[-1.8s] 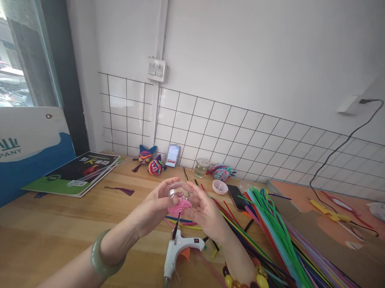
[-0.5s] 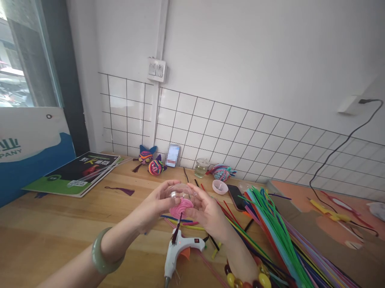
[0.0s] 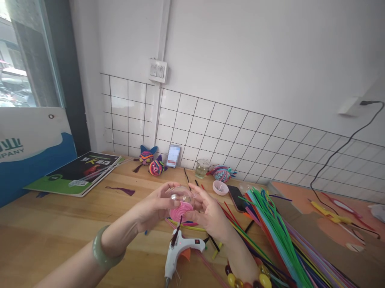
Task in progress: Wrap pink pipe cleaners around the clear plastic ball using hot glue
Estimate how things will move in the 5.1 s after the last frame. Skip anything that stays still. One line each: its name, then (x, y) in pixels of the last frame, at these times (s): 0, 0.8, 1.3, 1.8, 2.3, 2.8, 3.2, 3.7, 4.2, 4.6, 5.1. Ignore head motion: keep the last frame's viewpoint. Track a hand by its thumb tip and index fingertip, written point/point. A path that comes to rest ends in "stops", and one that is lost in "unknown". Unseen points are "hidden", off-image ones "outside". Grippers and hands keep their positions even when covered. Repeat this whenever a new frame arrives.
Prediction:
clear plastic ball with pink coil and tassel: (180, 202) (169, 184) (168, 184) (172, 188) (172, 188) (172, 189) (174, 192) (174, 190) (174, 192) stops
left hand: (183, 204)/(181, 189) (167, 180)/(172, 177) (165, 180)/(169, 178) (170, 183)/(172, 178) (169, 183)/(174, 179) (170, 184)/(176, 181) (173, 187)/(177, 183) (171, 184)/(175, 181) (173, 185)/(180, 183) (178, 187)/(173, 177) (180, 189)/(171, 176)
right hand: (183, 212)/(187, 184) (200, 189)/(198, 178) (188, 198)/(188, 185) (183, 204)/(179, 190) (185, 205)/(180, 190) (184, 206)/(179, 188) (181, 209)/(176, 191) (188, 201)/(189, 181) (185, 205)/(180, 187) (184, 206)/(183, 189) (184, 206)/(180, 192)

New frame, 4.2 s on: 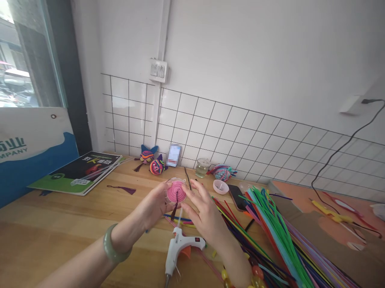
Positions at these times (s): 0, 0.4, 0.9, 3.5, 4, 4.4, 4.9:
clear plastic ball with pink coil and tassel: (174, 190) (177, 192) (176, 191) (175, 189) (179, 192) (181, 195) (181, 196)
left hand: (173, 183)/(180, 182) (178, 185)/(173, 176) (180, 187)/(171, 174) (175, 181)/(175, 175) (177, 185)/(177, 177) (181, 190)/(177, 177) (183, 194)/(178, 176)
right hand: (185, 203)/(181, 185) (184, 203)/(183, 187) (185, 203)/(180, 190) (183, 226)/(173, 226) (189, 187)/(189, 175) (190, 189)/(189, 178) (188, 191)/(187, 179)

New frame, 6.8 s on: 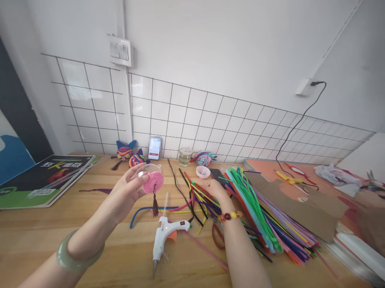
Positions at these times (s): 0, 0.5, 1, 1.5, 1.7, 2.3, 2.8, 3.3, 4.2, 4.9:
clear plastic ball with pink coil and tassel: (150, 178) (154, 182) (158, 188) (162, 195) stops
pink pipe cleaner: hidden (207, 179) (182, 181) (176, 190) (176, 191) stops
left hand: (151, 173)/(149, 164) (154, 176)/(151, 166) (160, 183)/(157, 170) (166, 191)/(163, 176) (166, 193)/(165, 176) (168, 195)/(164, 176) stops

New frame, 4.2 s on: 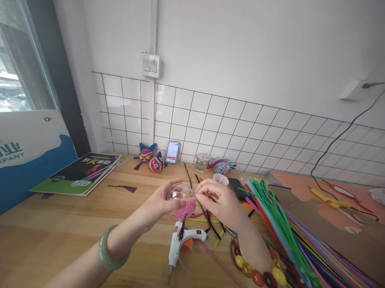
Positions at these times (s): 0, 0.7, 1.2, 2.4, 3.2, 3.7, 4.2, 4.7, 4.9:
clear plastic ball with pink coil and tassel: (183, 199) (183, 199) (183, 200) (183, 200) (183, 200) (183, 200) (173, 186) (169, 179) (168, 178)
pink pipe cleaner: (194, 198) (194, 199) (194, 200) (194, 200) (193, 200) (194, 199) (198, 189) hidden hidden
left hand: (188, 201)/(183, 182) (188, 202)/(182, 182) (188, 200)/(183, 181) (189, 201)/(182, 179) (187, 201)/(181, 180) (187, 201)/(181, 180) (172, 179)/(168, 173) (167, 174)/(168, 169) (166, 173)/(167, 169)
right hand: (197, 194)/(199, 203) (197, 196)/(198, 203) (197, 195)/(199, 203) (196, 196)/(198, 204) (196, 197)/(198, 203) (196, 196)/(198, 204) (200, 188)/(202, 196) (199, 198)/(197, 202) (190, 222)/(192, 222)

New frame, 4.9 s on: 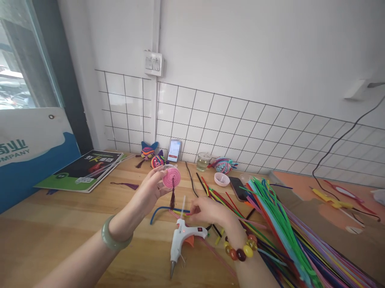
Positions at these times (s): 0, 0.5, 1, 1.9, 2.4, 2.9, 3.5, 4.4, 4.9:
clear plastic ball with pink coil and tassel: (170, 176) (171, 178) (172, 178) (166, 172) stops
white hot glue gun: (182, 235) (181, 236) (181, 235) (196, 196) (206, 174) (201, 176) stops
left hand: (168, 170)/(169, 167) (170, 171)/(170, 167) (171, 171)/(169, 166) (166, 166)/(164, 160) (171, 170)/(159, 157) stops
right hand: (191, 220)/(193, 220) (190, 246)/(195, 231) (187, 243)/(195, 229) (198, 199)/(198, 201) (211, 177)/(203, 181) (206, 181)/(203, 183) (205, 182)/(202, 191) stops

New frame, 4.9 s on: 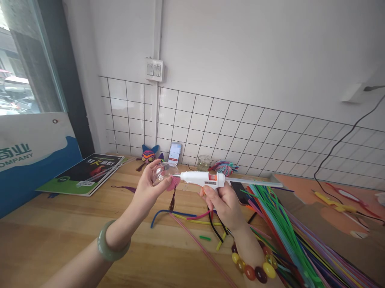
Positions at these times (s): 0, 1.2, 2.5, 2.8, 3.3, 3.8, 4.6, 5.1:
white hot glue gun: (203, 180) (204, 180) (204, 180) (204, 180) (205, 179) (212, 174) (162, 241) (162, 241)
left hand: (173, 175)/(162, 161) (173, 175)/(163, 161) (173, 175)/(163, 161) (173, 176)/(163, 161) (173, 175)/(163, 161) (172, 175)/(161, 160) (166, 169)/(155, 158) (175, 176)/(166, 164)
right hand: (205, 186)/(204, 194) (207, 186)/(205, 195) (207, 186)/(207, 193) (207, 186)/(207, 193) (207, 185)/(206, 193) (217, 177)/(210, 187) unknown

